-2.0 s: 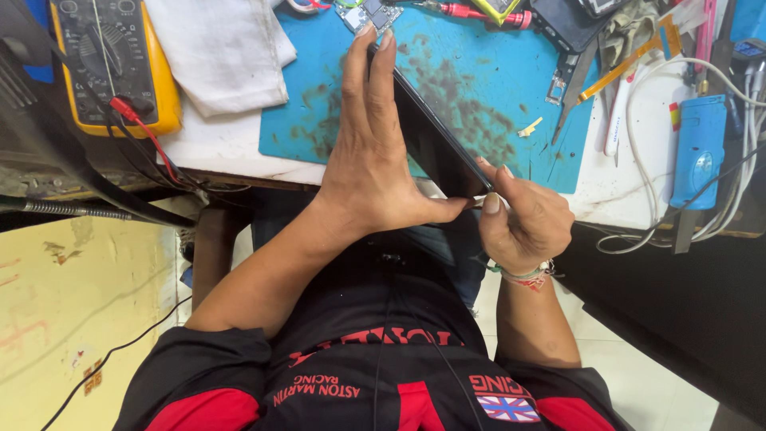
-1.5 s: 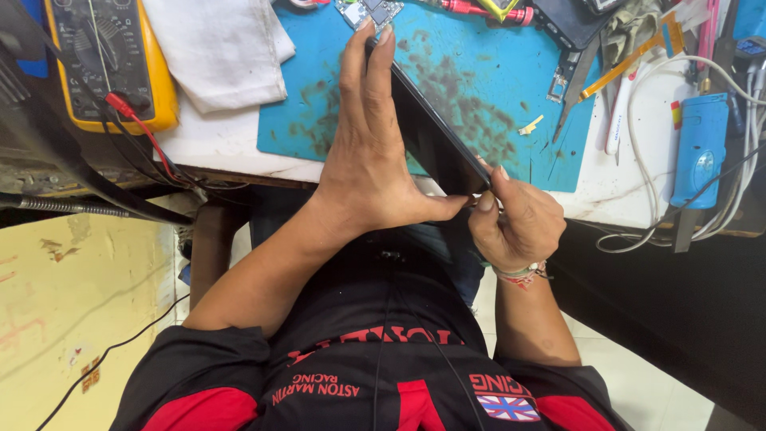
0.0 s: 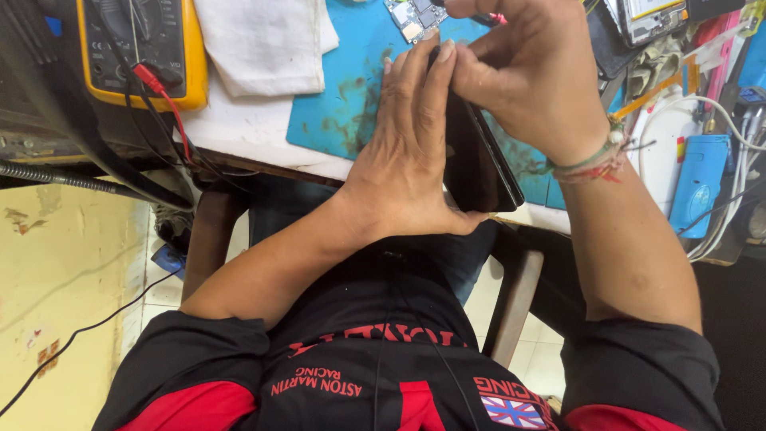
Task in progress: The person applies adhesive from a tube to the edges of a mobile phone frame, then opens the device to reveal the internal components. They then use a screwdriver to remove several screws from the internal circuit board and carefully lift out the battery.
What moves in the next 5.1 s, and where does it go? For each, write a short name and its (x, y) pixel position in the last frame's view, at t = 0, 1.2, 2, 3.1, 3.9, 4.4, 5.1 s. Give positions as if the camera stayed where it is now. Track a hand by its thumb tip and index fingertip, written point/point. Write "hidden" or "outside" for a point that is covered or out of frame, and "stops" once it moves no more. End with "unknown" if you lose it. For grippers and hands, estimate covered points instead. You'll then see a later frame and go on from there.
phone body with battery and circuit board: (476, 150) (449, 116) (488, 138) (476, 122) (435, 150) (435, 154) (428, 143)
black phone back cover: (488, 141) (460, 107) (504, 129) (488, 118) (448, 114) (458, 107) (490, 118)
left hand: (489, 213)/(439, 52) (485, 185)/(427, 16) (511, 176)/(489, 50) (506, 175)/(450, 31) (386, 118)/(383, 38) (381, 93)/(393, 40) (369, 112)/(381, 56)
right hand: (449, 49)/(455, 7) (485, 209)/(488, 129) (537, 161)/(549, 137) (534, 182)/(568, 106) (457, 173)/(475, 110) (454, 163)/(484, 97) (517, 151)/(519, 113)

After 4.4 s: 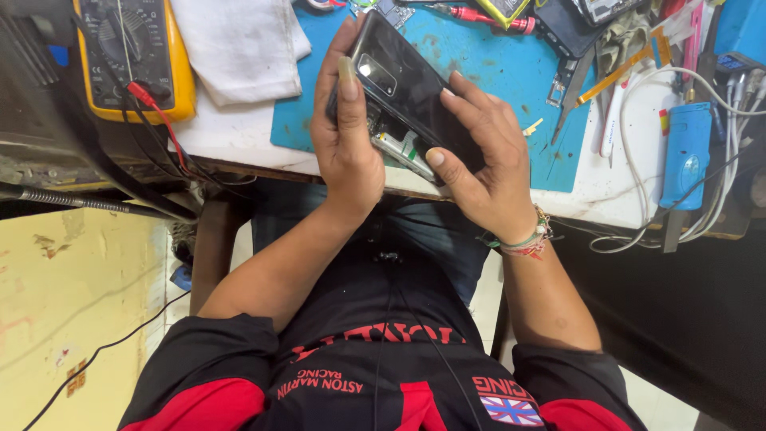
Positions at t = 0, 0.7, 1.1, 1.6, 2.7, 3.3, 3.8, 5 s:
phone body with battery and circuit board: (401, 141) (395, 132) (388, 138) (381, 137) (434, 139) (436, 136) (445, 132) (459, 128)
black phone back cover: (416, 93) (448, 102) (466, 80) (432, 71) (439, 46) stops
left hand: (342, 87)/(351, 37) (333, 106)/(342, 53) (315, 111)/(336, 59) (305, 111)/(333, 62) (341, 112)/(328, 72) (414, 175)/(405, 76) (416, 167)/(414, 79) (401, 121)/(415, 81)
right hand: (419, 148)/(440, 82) (479, 132)/(479, 96) (532, 62)/(512, 118) (478, 37)/(471, 70) (466, 174)/(495, 140) (463, 168)/(502, 131) (489, 159)/(514, 131) (537, 154)/(546, 145)

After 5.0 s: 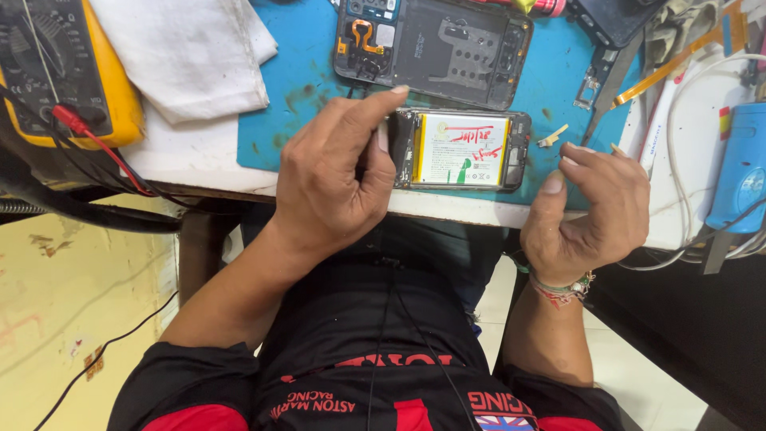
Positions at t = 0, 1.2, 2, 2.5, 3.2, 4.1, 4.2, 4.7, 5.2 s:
phone body with battery and circuit board: (452, 150) (447, 150) (447, 147) (443, 149) (480, 90) (422, 123) (428, 130) (428, 151) (425, 153)
phone display panel: hidden hidden hidden hidden (475, 86) (428, 114) (434, 121) (440, 138) (443, 141)
red screwdriver: (527, 4) (527, 4) (527, 4) (639, 64) outside (553, 151) (545, 149) (541, 174) hidden
left hand: (382, 139)/(395, 92) (409, 160)/(398, 148) (403, 190)/(392, 107) (402, 195)/(391, 111) (414, 81)/(404, 59) (309, 33)/(477, 64) (325, 42)/(475, 64) (393, 143)/(399, 54) (388, 105)/(504, 105)
right hand: (554, 172)/(566, 162) (553, 171)/(566, 161) (575, 95)/(576, 74) unknown

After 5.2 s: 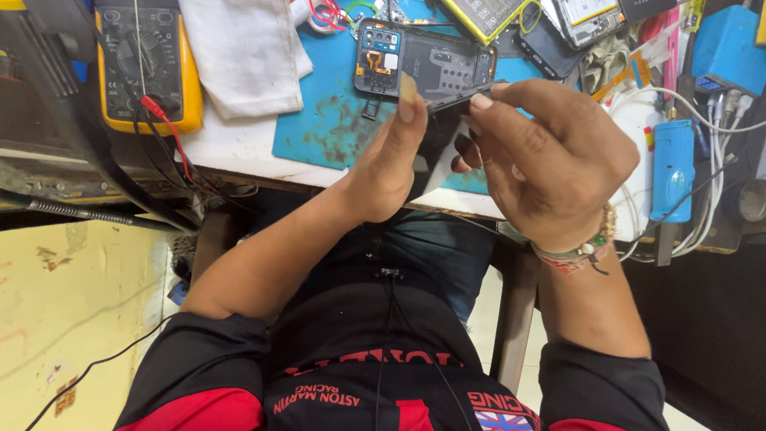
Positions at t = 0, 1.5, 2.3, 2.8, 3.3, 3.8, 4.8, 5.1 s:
phone body with battery and circuit board: (431, 141) (329, 98) (408, 152) (448, 165) (431, 172) (439, 157) (421, 161) (421, 168)
phone display panel: (440, 141) (612, 148) (614, 135) stops
red screwdriver: hidden hidden (537, 241) (548, 207) (562, 162) (480, 171) (435, 147) (444, 147)
left hand: (408, 101)/(484, 113) (217, 68)/(346, 65) (317, 123)/(430, 114) (399, 178)/(387, 93) (406, 206)/(405, 112) (416, 195)/(402, 100) (420, 195)/(401, 105) (420, 204)/(403, 116)
right hand: (486, 117)/(484, 105) (621, 206)/(606, 216) (509, 225)/(520, 189) (479, 198)/(481, 183) (537, 166)/(563, 133) (496, 175)/(538, 156) (445, 143)/(451, 124) (450, 150)/(456, 122)

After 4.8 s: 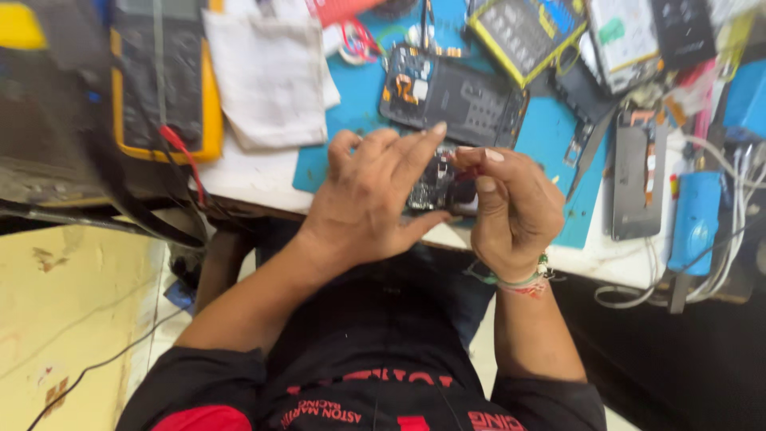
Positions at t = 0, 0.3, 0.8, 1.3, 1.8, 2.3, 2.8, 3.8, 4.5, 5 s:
phone body with battery and circuit board: (450, 184) (449, 191) (471, 165) (444, 174) (452, 162) (450, 162) (464, 160) (466, 165) (463, 163) (455, 162)
red screwdriver: (469, 175) (477, 173) (474, 165) (471, 157) (479, 145) (483, 148) (507, 168) (450, 197) (429, 194) (436, 187)
left hand: (443, 218)/(436, 126) (444, 227)/(436, 137) (449, 205)/(448, 107) (421, 214)/(412, 110) (428, 203)/(421, 102) (428, 206)/(422, 104) (419, 180)/(419, 160) (413, 163)/(414, 146) (396, 200)/(397, 140) (400, 213)/(402, 154)
right hand: (479, 170)/(491, 155) (483, 177)/(494, 150) (481, 160)/(486, 136) (491, 155)/(499, 117) (502, 157)/(522, 118) (490, 153)/(527, 118) (524, 174)/(581, 154) (448, 204)/(456, 192) (442, 196)/(440, 184) (451, 191)/(451, 175)

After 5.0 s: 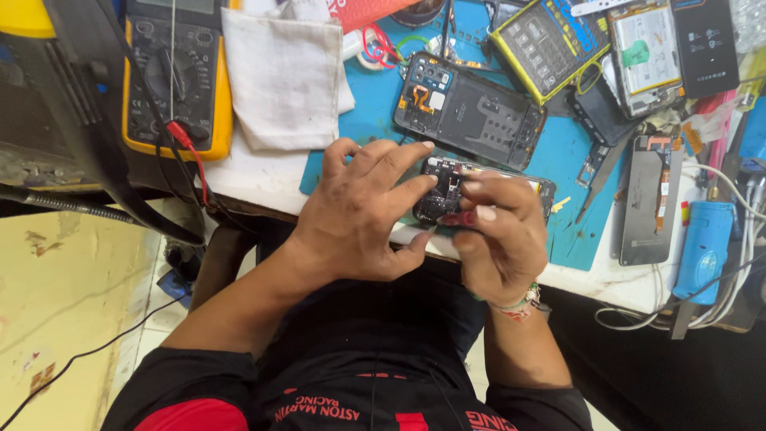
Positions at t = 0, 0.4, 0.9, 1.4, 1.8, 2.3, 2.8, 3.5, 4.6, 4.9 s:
phone body with battery and circuit board: (479, 194) (481, 193) (482, 189) (485, 194) (478, 193) (476, 194) (476, 193) (486, 190) (481, 205) (461, 204)
red screwdriver: (462, 219) (462, 216) (471, 207) (491, 220) (467, 223) (449, 236) (440, 223) (442, 223) (477, 203) (483, 164)
left hand: (421, 238)/(428, 182) (422, 233)/(427, 180) (426, 235)/(430, 185) (408, 203)/(422, 169) (399, 228)/(422, 180) (402, 229)/(425, 172) (414, 237)/(428, 157) (432, 224)/(430, 151) (422, 228)/(423, 199) (405, 200)/(404, 186)
right hand: (476, 224)/(478, 210) (478, 225)/(484, 208) (481, 215)/(514, 190) (501, 228)/(551, 209) (469, 231)/(510, 222) (439, 243)/(468, 240) (450, 241)/(463, 227) (444, 235)/(455, 220) (476, 206)/(523, 179) (490, 169)/(535, 147)

